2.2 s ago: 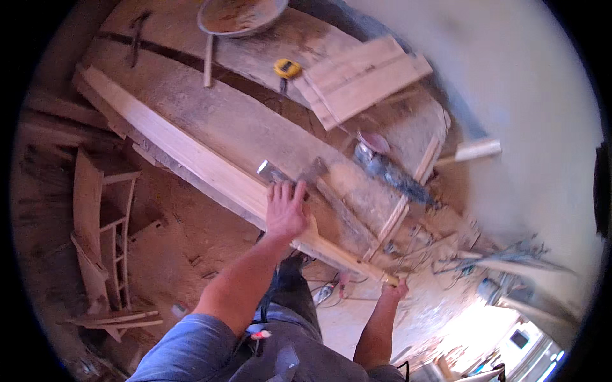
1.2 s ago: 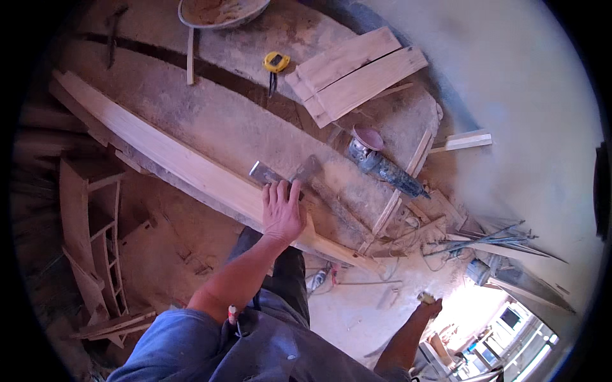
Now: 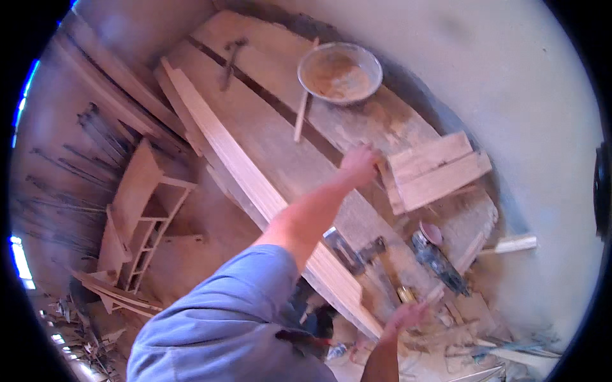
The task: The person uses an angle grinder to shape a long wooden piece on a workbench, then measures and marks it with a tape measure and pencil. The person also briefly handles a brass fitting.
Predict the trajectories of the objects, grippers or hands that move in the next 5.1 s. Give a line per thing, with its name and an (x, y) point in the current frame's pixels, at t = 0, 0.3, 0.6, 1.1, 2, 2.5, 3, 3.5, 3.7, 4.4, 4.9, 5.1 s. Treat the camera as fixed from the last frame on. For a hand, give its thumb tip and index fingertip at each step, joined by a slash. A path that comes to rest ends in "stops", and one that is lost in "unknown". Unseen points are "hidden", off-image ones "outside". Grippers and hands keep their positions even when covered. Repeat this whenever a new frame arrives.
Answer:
yellow tape measure: (346, 173) (333, 187) (264, 263) (258, 371) (346, 377) (363, 351) (371, 328) (372, 324) (373, 323) (374, 318) stops
red and white pencil: (323, 343) (323, 343) (323, 343) (328, 370) outside outside outside outside outside (423, 366) (422, 355) (422, 356)
left hand: (370, 170)/(374, 157) (338, 196)/(330, 174) (261, 260)/(270, 244) (257, 361)/(267, 357) (345, 380)/(352, 366) (360, 352)/(365, 344) (373, 325)/(372, 320) (374, 322)/(372, 316) (374, 322)/(372, 316) (374, 318)/(370, 311) stops
right hand: (416, 301)/(422, 300) (418, 297)/(427, 296) (386, 354)/(395, 338) outside (350, 371)/(349, 371) (384, 367)/(383, 365) (405, 349)/(404, 346) outside/(321, 372) outside (418, 348)/(413, 346) (410, 339)/(407, 342) (410, 339)/(407, 342)

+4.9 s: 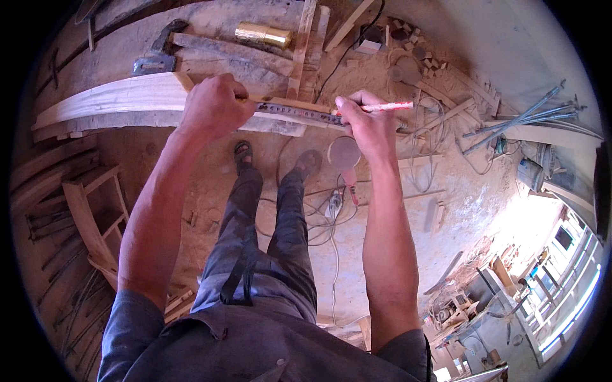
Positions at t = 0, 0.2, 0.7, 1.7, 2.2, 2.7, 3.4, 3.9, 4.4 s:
yellow tape measure: (242, 99) (242, 99) (241, 99) (231, 125) (220, 77) stops
red and white pencil: (375, 108) (375, 110) (373, 106) (391, 139) (373, 126) stops
left hand: (246, 103)/(238, 99) (247, 104)/(240, 99) (245, 103)/(238, 99) (245, 123)/(243, 113) (230, 69)/(223, 64) stops
right hand: (338, 100)/(341, 111) (338, 99)/(341, 110) (336, 99)/(339, 109) (370, 120)/(368, 120) (341, 113)/(342, 114) (342, 113)/(342, 112) (340, 115)/(342, 116) stops

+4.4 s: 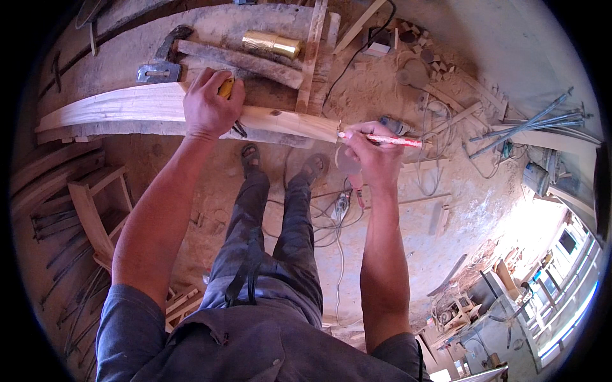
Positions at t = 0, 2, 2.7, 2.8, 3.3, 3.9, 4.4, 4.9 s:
yellow tape measure: (227, 88) (256, 123) (310, 153) (295, 132) (244, 108) (249, 101) stops
red and white pencil: (382, 138) (376, 144) (369, 185) (385, 183) (385, 157) (386, 123) (382, 119) (384, 117)
left hand: (238, 82)/(230, 74) (267, 115)/(261, 101) (324, 152)/(318, 136) (309, 135)/(298, 123) (257, 104)/(246, 101) stops
right hand: (349, 130)/(349, 131) (355, 120)/(360, 115) (334, 164)/(344, 159) (354, 152)/(365, 151) (373, 128)/(377, 126) (356, 112)/(353, 116) stops

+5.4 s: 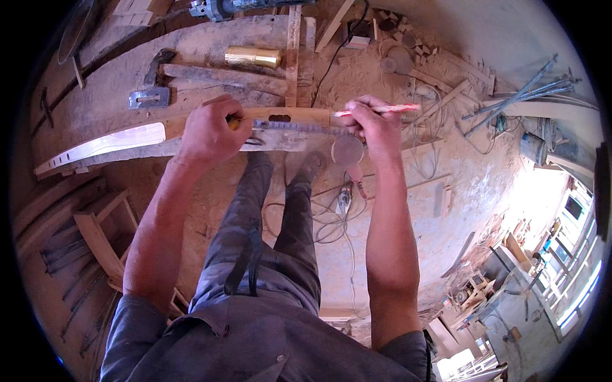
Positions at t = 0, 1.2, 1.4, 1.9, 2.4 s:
yellow tape measure: (233, 122) (221, 95) (222, 96) (220, 104) (213, 100)
left hand: (244, 121)/(235, 120) (233, 86)/(226, 85) (234, 86)/(226, 85) (230, 94)/(223, 94) (225, 92)/(216, 91)
right hand: (351, 104)/(347, 109) (341, 112)/(340, 116) (342, 114)/(340, 118) (357, 101)/(349, 101) (367, 92)/(357, 94)

